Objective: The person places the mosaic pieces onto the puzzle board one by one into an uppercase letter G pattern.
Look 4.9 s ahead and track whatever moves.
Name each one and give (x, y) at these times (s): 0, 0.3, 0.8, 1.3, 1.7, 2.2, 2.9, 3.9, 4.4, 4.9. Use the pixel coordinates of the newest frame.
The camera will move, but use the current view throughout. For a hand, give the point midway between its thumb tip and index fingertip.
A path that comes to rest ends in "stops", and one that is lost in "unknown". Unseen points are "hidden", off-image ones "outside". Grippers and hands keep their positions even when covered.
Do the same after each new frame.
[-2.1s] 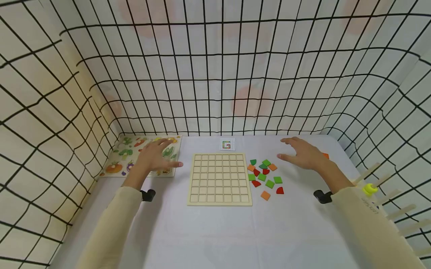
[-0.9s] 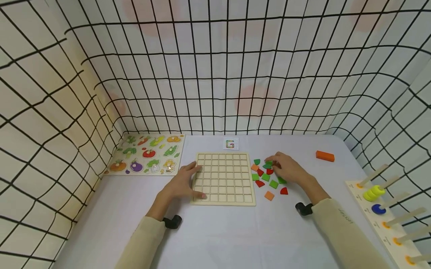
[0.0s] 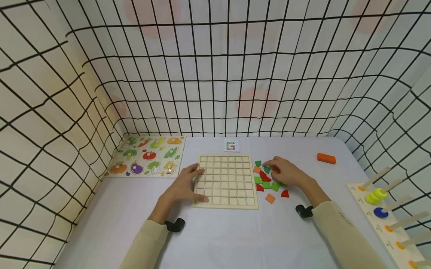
dark green quarter-circle tile: (267, 170) (267, 170) (256, 166) (227, 164) (217, 163) (212, 164) stops
right hand: (269, 170) (270, 171) (260, 167) (231, 166) (222, 162) (216, 164) (217, 163) (269, 162) (275, 165) (276, 165)

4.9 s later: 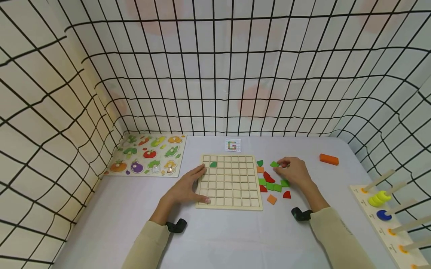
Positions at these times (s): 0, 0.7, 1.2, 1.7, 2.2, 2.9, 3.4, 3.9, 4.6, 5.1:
light green square tile: (274, 164) (274, 161) (261, 161) (238, 164) (222, 164) stops
right hand: (278, 166) (278, 162) (264, 162) (241, 163) (226, 164) (224, 164) (226, 162) (243, 163) (272, 166) (285, 170)

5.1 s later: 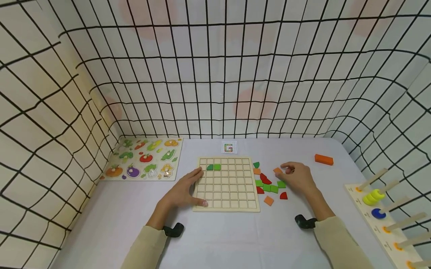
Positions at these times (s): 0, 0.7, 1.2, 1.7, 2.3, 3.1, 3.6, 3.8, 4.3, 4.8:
orange square tile: (277, 171) (277, 170) (275, 169) (263, 165) (244, 163) (226, 166) stops
right hand: (281, 171) (282, 172) (279, 169) (266, 165) (247, 164) (229, 165) (227, 166) (227, 165) (235, 162) (247, 162)

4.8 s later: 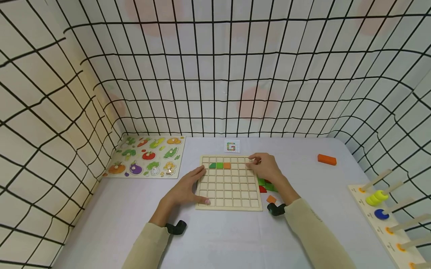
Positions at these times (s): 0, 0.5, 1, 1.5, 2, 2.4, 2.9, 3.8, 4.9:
dark green quarter-circle tile: (259, 164) (259, 164) (267, 163) (268, 163) (268, 163) (265, 161) (255, 160) (237, 164) (234, 165)
right hand: (250, 161) (262, 161) (271, 162) (269, 164) (270, 164) (266, 162) (257, 162) (238, 165) (235, 166)

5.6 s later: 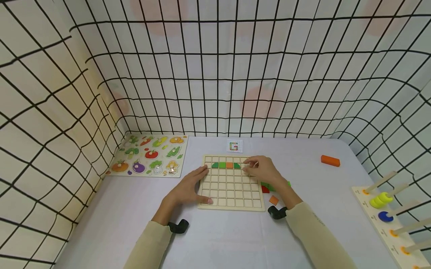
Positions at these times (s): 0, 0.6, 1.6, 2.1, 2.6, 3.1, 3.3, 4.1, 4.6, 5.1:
light green square tile: hidden hidden (286, 184) (287, 181) (273, 171) (246, 169) (239, 171) (218, 171) stops
right hand: (246, 166) (274, 173) (289, 185) (290, 182) (275, 173) (250, 170) (242, 171) (221, 171) stops

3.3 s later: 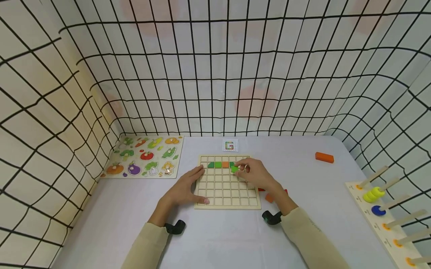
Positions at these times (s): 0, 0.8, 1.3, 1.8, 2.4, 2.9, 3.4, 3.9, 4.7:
light green square tile: (234, 170) (214, 170) stops
right hand: (238, 170) (217, 170) (214, 170) (214, 171) (225, 169) (242, 168) (257, 168) (261, 168) (262, 169)

